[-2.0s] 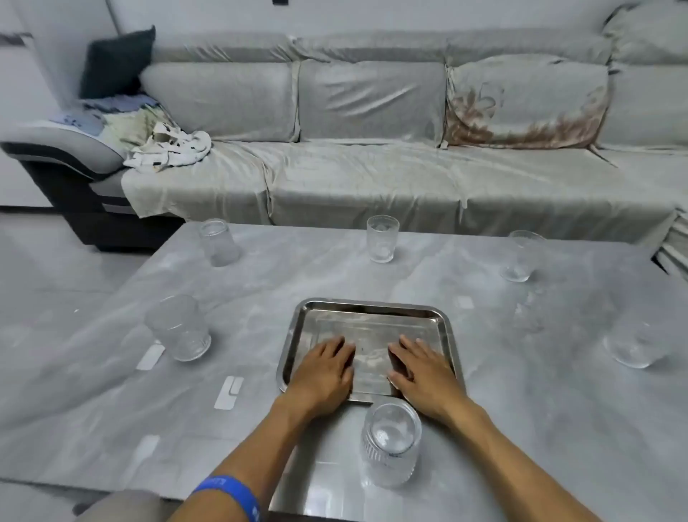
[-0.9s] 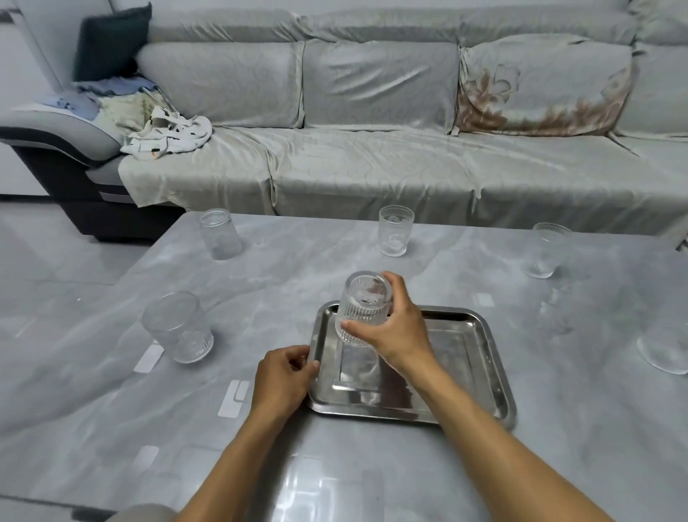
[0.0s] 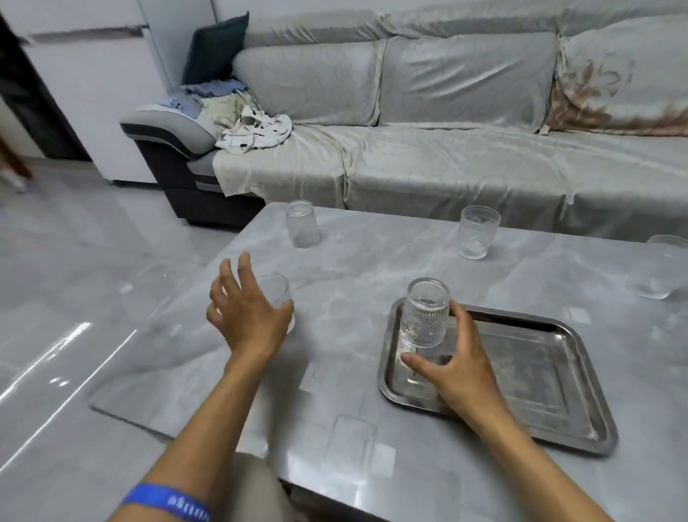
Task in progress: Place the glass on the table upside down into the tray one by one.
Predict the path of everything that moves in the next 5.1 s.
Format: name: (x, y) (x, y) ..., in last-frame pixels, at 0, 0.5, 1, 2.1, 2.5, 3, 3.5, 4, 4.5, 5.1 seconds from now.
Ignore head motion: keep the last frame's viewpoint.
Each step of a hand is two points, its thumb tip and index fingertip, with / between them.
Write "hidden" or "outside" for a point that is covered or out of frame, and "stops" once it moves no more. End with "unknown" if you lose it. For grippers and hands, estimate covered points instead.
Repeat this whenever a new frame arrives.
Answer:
clear ribbed glass: (274, 301) (369, 274) (507, 310) (475, 319) stops
clear ribbed glass: outside outside outside outside outside outside (565, 292) (575, 322) (534, 330) (538, 331)
left hand: (288, 302)/(244, 263) (397, 297)/(356, 251) (437, 317)/(433, 278) (560, 363)/(561, 320) (620, 395)/(608, 348) (672, 388)/(599, 317) (630, 341)/(576, 282) (482, 324)/(487, 301) (469, 325)/(481, 305) (613, 287)/(615, 231)
right hand: (401, 358)/(447, 300) (466, 303)/(448, 311) (481, 318)/(521, 289) (540, 357)/(584, 313) outside outside (629, 303)/(556, 314) (570, 316)/(595, 289) (512, 333)/(548, 287) (660, 290)/outside

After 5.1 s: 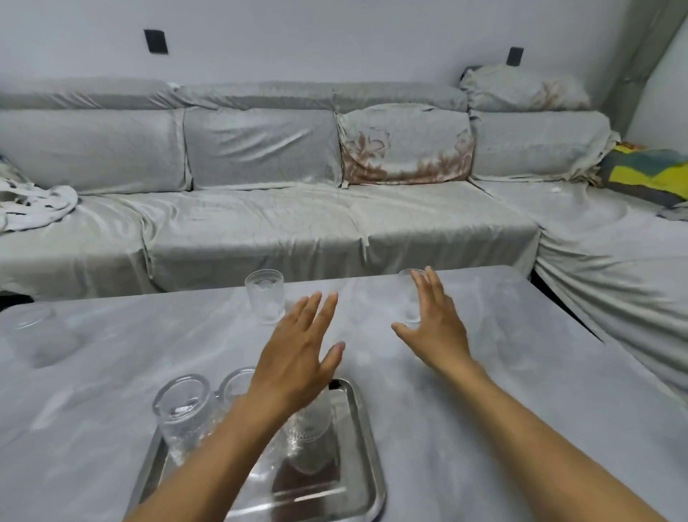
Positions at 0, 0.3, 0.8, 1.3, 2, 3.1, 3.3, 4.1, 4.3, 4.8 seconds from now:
clear ribbed glass: (412, 295) (411, 295) (305, 335) (144, 492) (170, 488) (175, 483) stops
clear ribbed glass: (265, 295) (265, 295) (265, 295) (265, 295) (265, 295) (263, 294) (264, 295) (203, 317) (204, 357) (248, 446)
left hand: (348, 339)/(338, 287) (358, 327)/(347, 298) (283, 343)/(269, 317) (169, 516)/(128, 450) (188, 503)/(161, 433) (185, 321)/(187, 303) (189, 322)/(189, 302) (179, 315)/(188, 311) (212, 368)/(163, 316) (188, 414)/(197, 374)
right hand: (401, 322)/(415, 273) (414, 305)/(413, 299) (333, 349)/(329, 356) (229, 406)/(214, 381) (240, 412)/(220, 389) (274, 313)/(270, 302) (272, 313)/(270, 309) (232, 370)/(219, 347) (241, 384)/(245, 329) (211, 490)/(235, 410)

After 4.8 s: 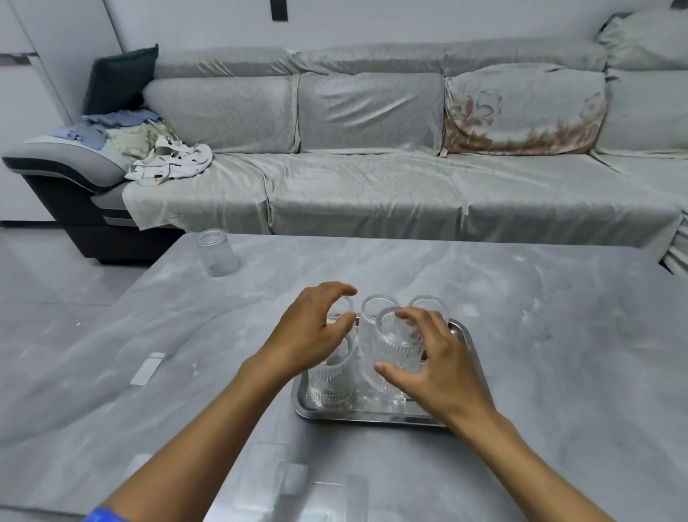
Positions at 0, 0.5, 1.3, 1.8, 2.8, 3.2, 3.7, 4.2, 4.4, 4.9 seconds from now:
clear ribbed glass: (397, 347) (383, 368) (378, 376) stops
clear ribbed glass: (217, 252) (217, 252) (217, 252) (215, 251) (322, 228) (466, 266) (446, 357) (427, 371) (431, 372) (433, 372)
left hand: (354, 314)/(356, 289) (345, 329)/(347, 299) (229, 269)/(222, 249) (227, 265)/(220, 233) (342, 256)/(304, 243) (446, 316)/(429, 296) (337, 314)/(337, 295) (343, 323)/(336, 300) (343, 324)/(337, 301) (293, 324)/(305, 322)
right hand: (375, 368)/(392, 317) (364, 385)/(380, 337) (289, 312)/(308, 280) (286, 318)/(299, 286) (358, 263)/(347, 265) (483, 276)/(455, 276) (425, 355)/(451, 312) (408, 371)/(428, 338) (411, 373)/(433, 339) (428, 401)/(450, 332)

